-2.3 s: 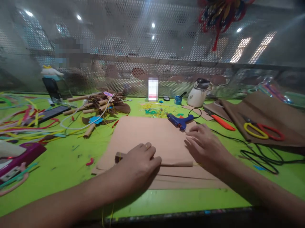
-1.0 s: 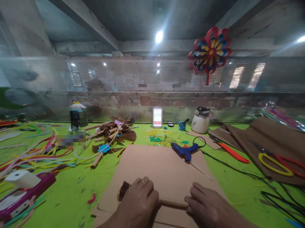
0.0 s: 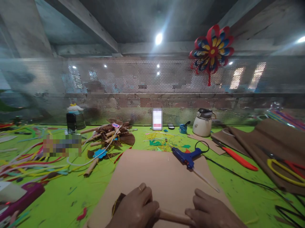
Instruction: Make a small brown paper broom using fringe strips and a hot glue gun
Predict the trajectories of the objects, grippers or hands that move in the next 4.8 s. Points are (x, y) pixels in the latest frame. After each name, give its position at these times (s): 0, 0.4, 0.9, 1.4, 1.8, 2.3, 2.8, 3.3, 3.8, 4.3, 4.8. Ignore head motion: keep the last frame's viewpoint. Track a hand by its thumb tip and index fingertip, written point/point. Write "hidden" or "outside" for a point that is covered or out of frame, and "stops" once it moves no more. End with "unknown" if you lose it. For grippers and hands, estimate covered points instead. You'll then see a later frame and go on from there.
small brown paper broom: (161, 215) (160, 214) (160, 212) (165, 210) (163, 209) (164, 213) (162, 211) (162, 206) (161, 207) (161, 209) (160, 206)
left hand: (155, 204)/(153, 213) (153, 212)/(155, 213) (155, 220)/(157, 211) (156, 214)/(158, 216) (156, 210)/(159, 216) (156, 222)/(161, 216) (153, 217)/(159, 215) (152, 209)/(155, 213) (157, 212)/(156, 211) (154, 212)/(156, 214) (155, 204)/(151, 214)
right hand: (189, 213)/(192, 219) (190, 208)/(188, 215) (191, 211)/(191, 220) (200, 226)/outside (198, 217)/outside (204, 224)/(197, 226) (200, 215)/(199, 224) (195, 200)/(198, 209) (202, 217)/(194, 215) (201, 220)/outside (198, 211)/(189, 210)

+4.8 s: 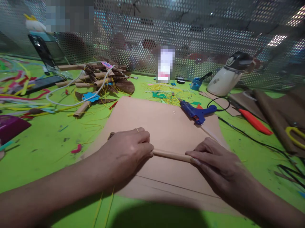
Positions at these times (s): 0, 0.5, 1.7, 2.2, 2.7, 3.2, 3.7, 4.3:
small brown paper broom: (156, 152) (155, 151) (147, 162) hidden hidden hidden (133, 221) (146, 213)
left hand: (150, 151)/(145, 157) (156, 153)/(149, 158) (165, 166)/(171, 172) unknown
right hand: (196, 160)/(186, 158) (188, 163)/(186, 161) (212, 197)/(189, 175) unknown

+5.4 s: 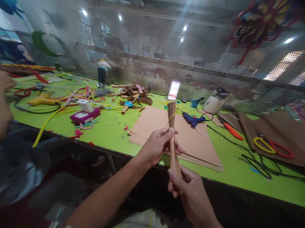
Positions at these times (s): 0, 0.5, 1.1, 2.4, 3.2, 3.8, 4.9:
small brown paper broom: (172, 141) (168, 149) (170, 143) (182, 152) (192, 145) (179, 170) (168, 187)
left hand: (175, 132)/(177, 133) (172, 136)/(174, 140) (172, 134)/(180, 139) (186, 139)/(190, 150) (196, 129)/(198, 137) (184, 167)/(188, 166) (173, 203)/(174, 201)
right hand: (169, 172)/(169, 181) (167, 164)/(161, 170) (189, 138)/(184, 140) (193, 115)/(186, 120) (193, 167)/(183, 168) (180, 206)/(174, 205) outside/(162, 224)

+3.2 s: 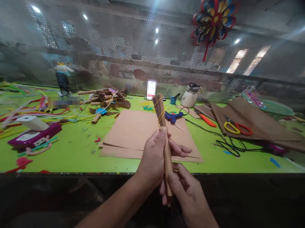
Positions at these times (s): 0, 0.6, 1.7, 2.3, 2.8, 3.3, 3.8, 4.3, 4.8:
small brown paper broom: (166, 147) (155, 179) (145, 204) (14, 165) (144, 121) (146, 125) (149, 128) stops
blue hot glue gun: (173, 117) (173, 117) (173, 117) (173, 117) (173, 117) (173, 117) (168, 119) (186, 115) (181, 121)
left hand: (167, 130)/(171, 137) (157, 177)/(163, 172) (147, 226)/(151, 221) unknown
right hand: (169, 172)/(162, 174) (160, 222)/(155, 221) outside (154, 135)/(151, 132) unknown

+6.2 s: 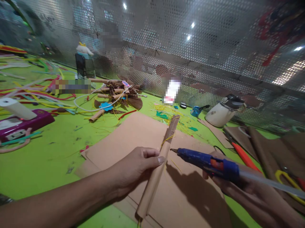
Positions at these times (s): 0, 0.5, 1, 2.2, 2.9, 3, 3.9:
blue hot glue gun: (211, 165) (209, 168) (208, 168) (207, 166) (209, 168) (208, 167) (207, 173)
right hand: (216, 183)/(207, 172) (212, 186)/(198, 176) (211, 178)/(196, 167) (210, 181)/(198, 174) (211, 183)/(201, 179) (210, 183)/(200, 178) (211, 192)/(197, 171)

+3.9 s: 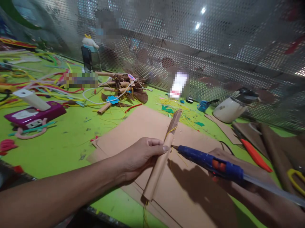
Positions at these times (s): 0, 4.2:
small brown paper broom: (163, 155) (161, 148)
left hand: (172, 151)/(169, 154) (166, 143)/(166, 147)

